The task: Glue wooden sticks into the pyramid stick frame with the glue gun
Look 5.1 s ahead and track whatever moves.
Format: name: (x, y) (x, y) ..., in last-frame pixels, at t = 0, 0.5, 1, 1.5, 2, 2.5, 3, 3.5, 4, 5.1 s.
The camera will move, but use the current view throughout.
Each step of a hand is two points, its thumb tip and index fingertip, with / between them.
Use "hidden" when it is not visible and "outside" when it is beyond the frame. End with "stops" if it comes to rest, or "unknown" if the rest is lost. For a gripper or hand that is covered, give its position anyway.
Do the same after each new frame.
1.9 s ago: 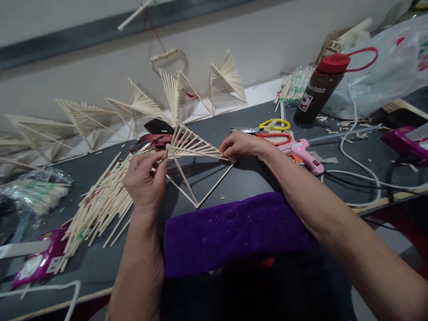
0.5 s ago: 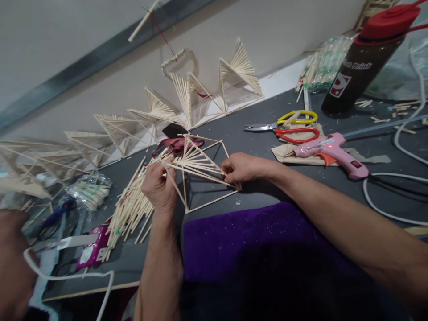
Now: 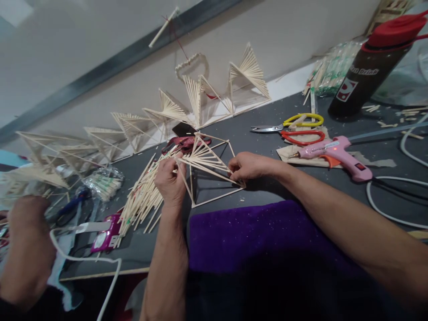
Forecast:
left hand: (183, 162)/(182, 155) (213, 192)/(210, 181) (222, 175)/(219, 173) (221, 176)/(218, 174) (225, 175)/(222, 173) (225, 173)/(221, 173) (224, 170)/(221, 173) stops
right hand: (236, 179)/(235, 180) (236, 180)/(235, 180) (240, 186)/(238, 183) (242, 184)/(238, 182) (243, 183)/(239, 182) (242, 183)/(241, 182) (243, 181)/(242, 181) (244, 180)/(243, 180) stops

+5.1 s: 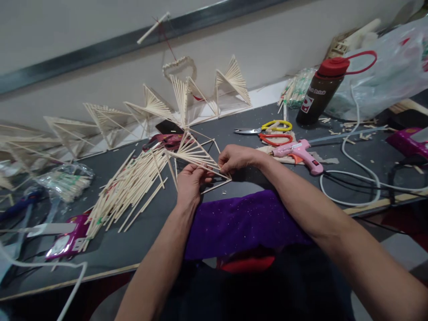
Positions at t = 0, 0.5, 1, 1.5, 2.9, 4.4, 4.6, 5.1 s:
pink glue gun: (300, 150) (300, 150) (300, 150) (300, 150) (323, 124) (253, 165) stops
right hand: (226, 173)/(225, 174) (226, 172)/(225, 174) (251, 141)/(252, 143) (302, 126)/(298, 129) (320, 146)/(323, 135) (256, 183)/(255, 181) stops

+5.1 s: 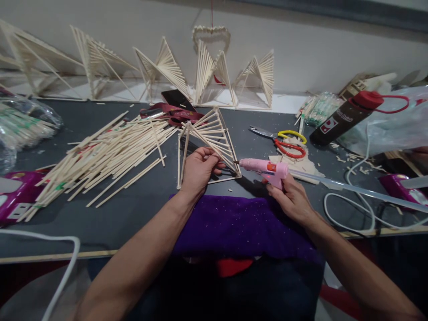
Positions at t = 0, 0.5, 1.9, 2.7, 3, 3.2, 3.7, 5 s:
pink glue gun: (271, 169) (270, 168) (314, 165) (311, 173) stops
right hand: (269, 187)/(269, 186) (269, 187)/(271, 189) (313, 175)/(310, 175) (258, 171)/(252, 170) (236, 166)/(232, 164) (236, 165)/(231, 166) (237, 164)/(232, 167) (241, 162)/(235, 165)

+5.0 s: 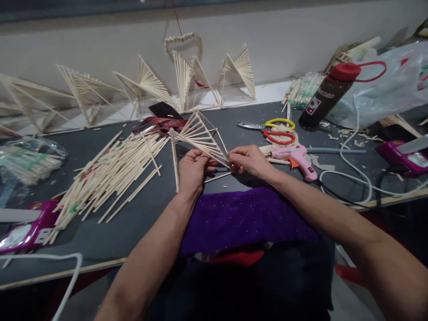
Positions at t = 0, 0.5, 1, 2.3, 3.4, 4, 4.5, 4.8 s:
pink glue gun: (298, 157) (298, 157) (298, 157) (298, 157) (297, 155) (332, 156) (270, 161) (261, 161)
right hand: (230, 159)/(226, 163) (224, 159)/(220, 163) (225, 160)/(222, 165) (225, 159)/(222, 160) (300, 163)/(306, 165) (318, 170)/(318, 169) (266, 179)/(265, 181) (258, 178)/(259, 178)

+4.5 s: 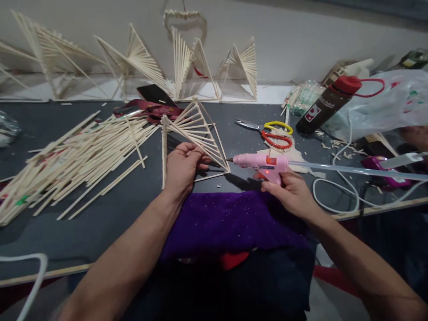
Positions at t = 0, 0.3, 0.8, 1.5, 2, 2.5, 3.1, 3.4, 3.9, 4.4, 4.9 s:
pink glue gun: (269, 164) (259, 163) (257, 163) (257, 164) (307, 148) (295, 159) (296, 163) stops
right hand: (263, 183)/(261, 184) (255, 181)/(255, 181) (253, 179)/(263, 186) (253, 180)/(267, 189) (300, 165)/(305, 161) (296, 168)/(300, 163) (225, 161)/(221, 161) stops

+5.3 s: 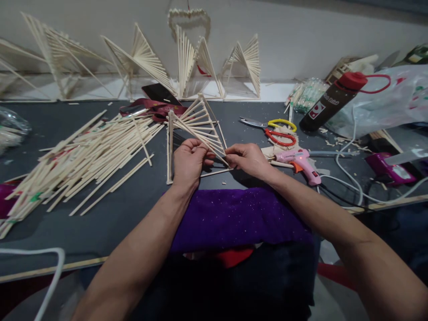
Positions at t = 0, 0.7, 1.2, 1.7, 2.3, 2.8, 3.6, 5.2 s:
pyramid stick frame: (199, 136) (199, 136) (200, 136) (200, 136) (200, 137) (200, 137) (199, 137) (192, 150)
right hand: (229, 158)/(222, 160) (227, 157)/(223, 161) (229, 160)/(223, 161) (228, 158)/(224, 164) (230, 160)/(222, 164) (230, 158)/(225, 166) (225, 141)/(220, 145) (166, 117)/(172, 122)

